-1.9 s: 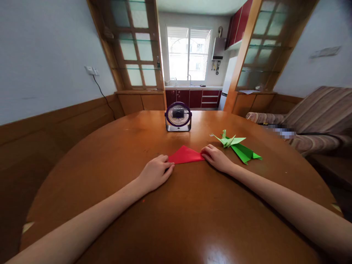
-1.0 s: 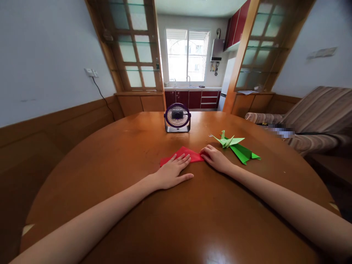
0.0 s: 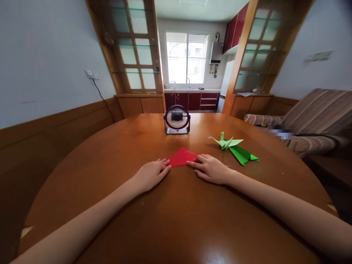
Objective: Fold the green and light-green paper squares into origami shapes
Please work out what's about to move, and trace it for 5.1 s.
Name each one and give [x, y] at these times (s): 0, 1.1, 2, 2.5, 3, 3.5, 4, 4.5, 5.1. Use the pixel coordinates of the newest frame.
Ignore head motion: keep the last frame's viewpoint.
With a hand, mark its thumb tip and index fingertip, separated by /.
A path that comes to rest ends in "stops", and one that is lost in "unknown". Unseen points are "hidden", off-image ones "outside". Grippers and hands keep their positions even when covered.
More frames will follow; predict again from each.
red origami paper: [183, 158] [184, 159] [191, 157] [192, 156] [189, 153] [185, 152] [186, 153] [186, 146] [186, 151]
left hand: [171, 168]/[172, 170] [165, 162]/[159, 176] [189, 167]/[189, 164] [187, 163]/[187, 162] [184, 156]/[184, 161] [188, 154]/[188, 155] [184, 155]/[186, 152] [185, 156]/[184, 141] [181, 150]/[184, 136]
right hand: [195, 171]/[187, 164] [211, 164]/[212, 169] [209, 162]/[209, 166] [208, 160]/[206, 162] [202, 155]/[202, 157] [188, 148]/[191, 149] [189, 150]/[190, 150] [189, 157]/[187, 149] [194, 153]/[191, 146]

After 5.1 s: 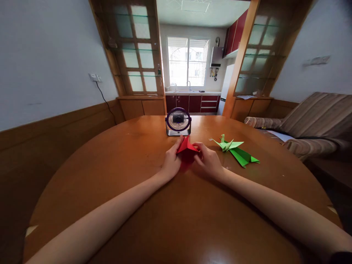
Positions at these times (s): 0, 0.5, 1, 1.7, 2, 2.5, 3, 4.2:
red origami paper: [187, 153] [188, 155] [192, 156] [185, 167] [184, 168] [181, 168] [186, 169] [187, 166]
left hand: [182, 152]/[185, 138] [185, 151]/[190, 147] [183, 157]/[191, 147] [182, 148]/[184, 153] [184, 151]/[182, 153] [184, 156]/[182, 151] [181, 168]/[184, 163] [183, 171]/[188, 166]
right hand: [196, 155]/[192, 147] [195, 154]/[192, 149] [201, 154]/[198, 151] [198, 164]/[194, 160] [199, 163]/[193, 160] [198, 164]/[192, 162] [198, 167]/[192, 165] [193, 164]/[190, 160]

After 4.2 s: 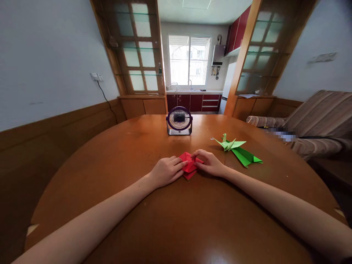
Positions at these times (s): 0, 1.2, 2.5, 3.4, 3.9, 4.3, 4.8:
red origami paper: [188, 166] [191, 166] [187, 166] [186, 163] [187, 163] [186, 156] [182, 145]
left hand: [184, 171]/[189, 166] [182, 171]/[190, 171] [182, 168]/[190, 163] [180, 163]/[182, 164] [179, 163]/[183, 159] [180, 161]/[177, 155] [176, 152]/[177, 155]
right hand: [195, 163]/[191, 160] [199, 162]/[195, 163] [194, 165]/[186, 158] [195, 161]/[193, 163] [196, 161]/[192, 159] [197, 157]/[192, 149] [192, 165]/[189, 146]

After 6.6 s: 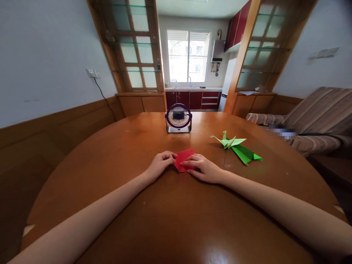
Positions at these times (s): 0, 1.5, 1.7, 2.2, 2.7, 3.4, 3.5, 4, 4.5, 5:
left hand: [175, 160]/[170, 165] [172, 168]/[181, 167] [172, 166]/[178, 167] [172, 163]/[174, 164] [172, 164]/[178, 159] [179, 176]/[187, 166] [180, 179]/[189, 167] [180, 175]/[188, 167] [181, 189]/[189, 173] [185, 163]/[187, 157]
right hand: [188, 171]/[180, 166] [188, 174]/[178, 168] [189, 173]/[178, 168] [189, 174]/[178, 170] [189, 173]/[180, 169] [193, 171]/[196, 170] [194, 170]/[193, 168] [196, 169]/[191, 171] [195, 166]/[188, 162] [192, 160]/[186, 156]

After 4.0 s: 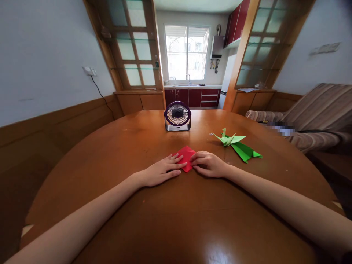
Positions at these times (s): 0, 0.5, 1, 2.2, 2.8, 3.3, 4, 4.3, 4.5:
red origami paper: [185, 158] [184, 157] [186, 158] [189, 165] stops
left hand: [179, 174]/[188, 165] [180, 187]/[189, 171] [184, 161]/[186, 155] [189, 163]/[188, 152] [178, 172]/[183, 163] [176, 168]/[178, 168] [177, 160]/[176, 162] stops
right hand: [195, 167]/[191, 169] [195, 164]/[188, 160] [192, 158]/[185, 154] [193, 167]/[191, 160] [201, 166]/[197, 164] [201, 163]/[197, 164] [198, 157]/[203, 162] stops

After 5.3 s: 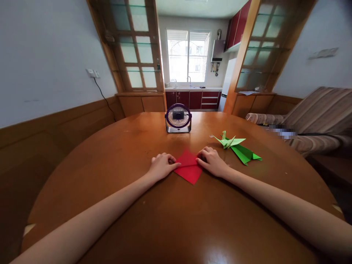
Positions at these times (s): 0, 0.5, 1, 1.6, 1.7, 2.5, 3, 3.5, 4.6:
red origami paper: [189, 166] [191, 168] [192, 170] [189, 164] [190, 164] [193, 160] [194, 161] [193, 165] [189, 164]
left hand: [181, 164]/[175, 164] [183, 165]/[179, 165] [183, 169]/[180, 165] [186, 159]/[184, 157] [187, 159]/[185, 157] [186, 157]/[189, 154] [185, 156]/[190, 158] [188, 160]/[189, 160] [180, 154]/[181, 162]
right hand: [197, 159]/[198, 159] [193, 164]/[189, 158] [193, 165]/[189, 155] [192, 158]/[191, 150] [191, 153]/[189, 149] [196, 143]/[196, 145] [197, 143]/[195, 146] [193, 147]/[192, 149] [192, 151]/[192, 154]

